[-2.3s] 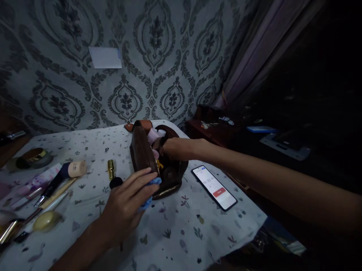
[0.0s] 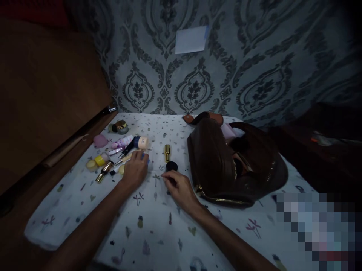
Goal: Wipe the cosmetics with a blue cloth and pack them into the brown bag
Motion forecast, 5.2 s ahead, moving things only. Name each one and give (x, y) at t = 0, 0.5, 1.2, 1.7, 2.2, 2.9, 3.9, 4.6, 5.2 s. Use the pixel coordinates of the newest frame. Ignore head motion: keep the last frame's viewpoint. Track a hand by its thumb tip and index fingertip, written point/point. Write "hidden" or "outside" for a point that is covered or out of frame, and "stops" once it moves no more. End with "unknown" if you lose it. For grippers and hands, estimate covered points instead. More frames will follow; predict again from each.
blue cloth: (145, 154) hidden hidden hidden (144, 168) (160, 176) (152, 167) (146, 167) (152, 177)
white tube with dark cap: hidden hidden hidden hidden (156, 169) (163, 183) (167, 176) (164, 172) (171, 178)
left hand: (144, 163)/(147, 159) (140, 163)/(144, 159) (133, 165)/(136, 161) (139, 164)/(143, 162) (151, 154)/(151, 155) (164, 173)/(163, 171) (163, 164)/(154, 158) (154, 158)/(145, 154) (166, 173)/(162, 169)
right hand: (165, 178)/(160, 179) (164, 179)/(159, 180) (164, 179)/(159, 180) (160, 184)/(157, 183) (158, 186)/(156, 181) (159, 186)/(160, 185) (167, 185)/(169, 180) (172, 181)/(174, 177) (176, 181)/(174, 175)

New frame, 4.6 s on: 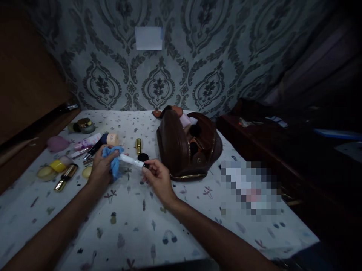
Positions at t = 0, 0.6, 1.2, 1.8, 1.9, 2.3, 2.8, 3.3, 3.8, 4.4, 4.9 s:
blue cloth: (114, 160) (122, 169) (119, 166) (121, 165) (121, 165) (119, 165) (119, 166) (118, 166) (116, 161) (139, 166) (141, 176)
white tube with dark cap: (132, 161) (138, 166) (137, 163) (139, 159) (139, 159) (137, 160) (136, 161) (135, 164) (133, 164) (153, 155) (162, 161)
left hand: (122, 150)/(113, 148) (135, 162)/(132, 160) (128, 156)/(124, 152) (130, 158)/(128, 147) (131, 158)/(128, 147) (128, 154)/(124, 150) (127, 155)/(124, 152) (125, 155)/(125, 155) (127, 151)/(120, 146) (149, 161)/(143, 156) (150, 168)/(143, 166)
right hand: (141, 169)/(143, 165) (145, 168)/(143, 163) (147, 165)/(147, 162) (146, 166)/(147, 162) (147, 166)/(147, 162) (147, 164)/(147, 161) (145, 163)/(146, 162) (143, 168)/(144, 168) (141, 176)/(138, 172) (145, 165)/(148, 166) (151, 163)/(151, 166)

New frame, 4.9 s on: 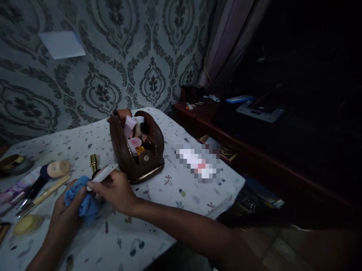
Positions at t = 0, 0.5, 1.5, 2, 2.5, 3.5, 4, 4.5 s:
blue cloth: (85, 200) (78, 207) (121, 163) (121, 167) (71, 177) (38, 190) (52, 187) (76, 200)
white tube with dark cap: (103, 175) (98, 179) (130, 130) hidden hidden hidden hidden hidden
beige tube with silver cap: (50, 193) (50, 193) (50, 193) (50, 193) (50, 193) (50, 193) (63, 177) (84, 171)
left hand: (93, 187)/(88, 188) (83, 183)/(85, 177) (123, 162)/(129, 150) (124, 167)/(130, 152) (67, 186)/(72, 177) (30, 196)/(37, 191) (49, 191)/(56, 185) (82, 180)/(80, 180)
right hand: (81, 186)/(93, 185) (74, 192)/(92, 190) (129, 138)/(128, 131) (125, 145)/(128, 145) (131, 141)/(131, 145) (82, 221)/(74, 227) (87, 216)/(78, 218) (84, 201)/(84, 189)

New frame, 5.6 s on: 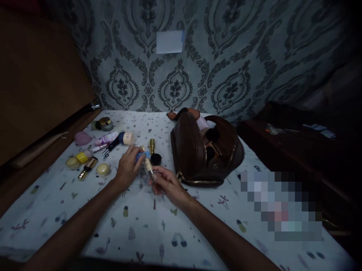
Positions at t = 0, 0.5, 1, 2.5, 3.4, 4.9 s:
blue cloth: (142, 156) (134, 160) (133, 160) (137, 164) (145, 159) (140, 168)
left hand: (143, 154)/(144, 155) (137, 147)/(140, 146) (140, 149)/(137, 153) (142, 153)/(142, 153) (146, 158)/(149, 156) (147, 154)/(144, 152)

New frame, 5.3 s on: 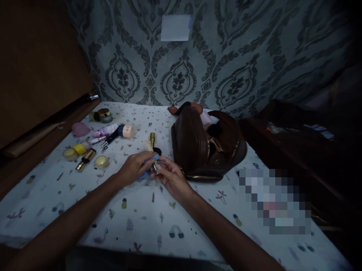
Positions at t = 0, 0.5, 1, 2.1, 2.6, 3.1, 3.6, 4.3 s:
blue cloth: (147, 171) (146, 170) (139, 166) (139, 169) (139, 171) (140, 171) (141, 173) (143, 176)
beige tube with silver cap: (152, 154) (163, 151) (166, 156) (155, 172) (154, 169) (154, 173) (152, 175) (155, 182)
left hand: (154, 158)/(156, 159) (154, 156)/(152, 158) (149, 167)/(149, 161) (149, 152)/(144, 160) (150, 151)/(143, 161) (150, 151)/(146, 158) (151, 152)/(146, 158) (153, 154)/(150, 161)
right hand: (156, 164)/(155, 158) (156, 165)/(157, 160) (159, 163)/(158, 162) (153, 170)/(150, 172) (152, 174)/(150, 168) (151, 167)/(149, 174) (152, 172)/(150, 181) (150, 182)/(152, 177)

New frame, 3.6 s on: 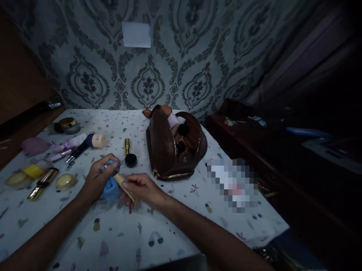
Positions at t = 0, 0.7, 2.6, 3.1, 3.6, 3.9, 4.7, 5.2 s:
blue cloth: (110, 186) (113, 188) (128, 190) (104, 178) (86, 170) (78, 166) (97, 164) (117, 162)
beige tube with silver cap: (123, 185) (126, 192) hidden hidden hidden hidden hidden hidden
black tube with silver cap: (79, 151) (79, 151) (79, 151) (79, 146) (79, 142) (79, 144) (88, 154) (95, 160)
left hand: (120, 161)/(117, 168) (122, 163)/(121, 170) (140, 167)/(134, 174) (83, 148)/(86, 147) (72, 155)/(71, 152) (77, 153)/(73, 151) (93, 148)/(100, 145) (112, 161)/(114, 165)
right hand: (121, 183)/(123, 191) (116, 195)/(123, 188) unknown

